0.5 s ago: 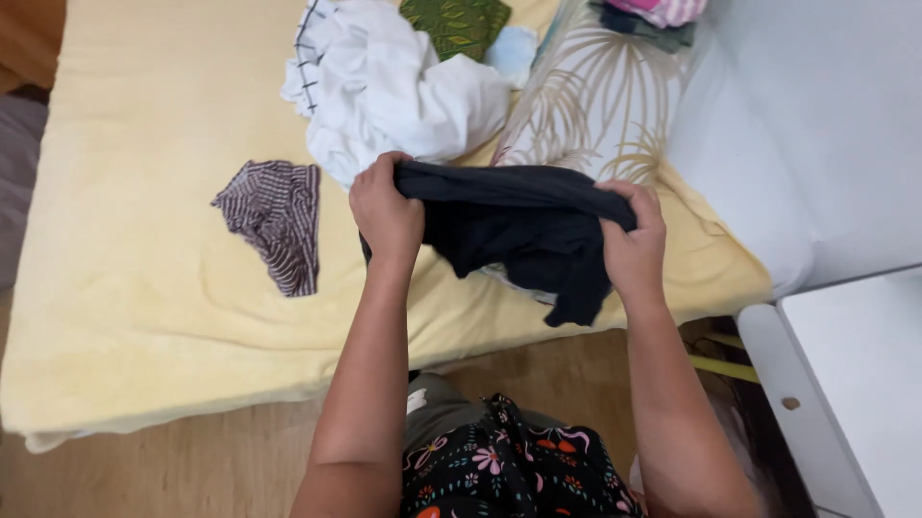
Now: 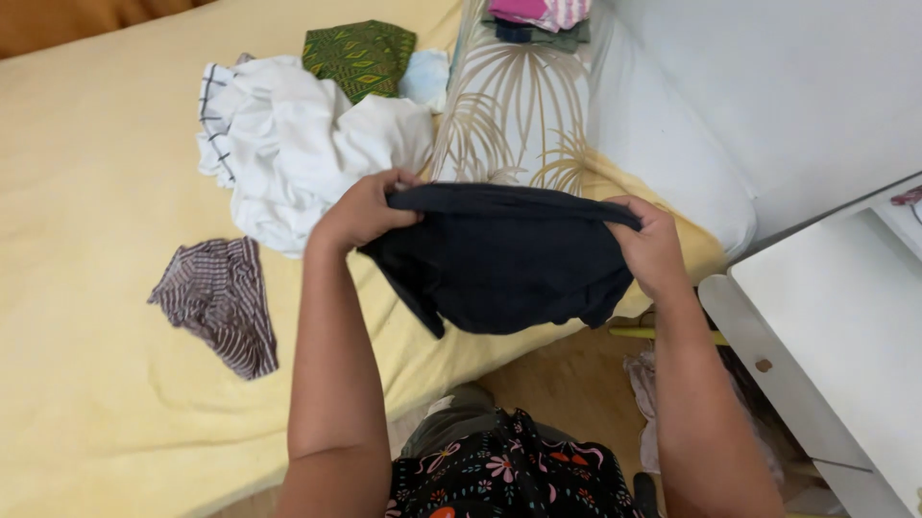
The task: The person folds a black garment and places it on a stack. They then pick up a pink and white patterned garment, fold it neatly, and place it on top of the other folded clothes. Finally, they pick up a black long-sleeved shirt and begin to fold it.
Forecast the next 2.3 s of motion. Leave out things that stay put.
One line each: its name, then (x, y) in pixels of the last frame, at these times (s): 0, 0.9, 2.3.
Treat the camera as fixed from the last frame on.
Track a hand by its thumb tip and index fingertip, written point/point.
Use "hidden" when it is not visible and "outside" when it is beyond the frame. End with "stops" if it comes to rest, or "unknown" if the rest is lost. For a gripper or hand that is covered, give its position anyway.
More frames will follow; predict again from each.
black long-sleeved shirt: (507, 259) (486, 202) (496, 197)
left hand: (416, 219)/(420, 193) (504, 236)/(500, 199) (497, 228)/(487, 194)
right hand: (608, 217)/(601, 208) (504, 254)/(512, 216) (574, 241)/(558, 224)

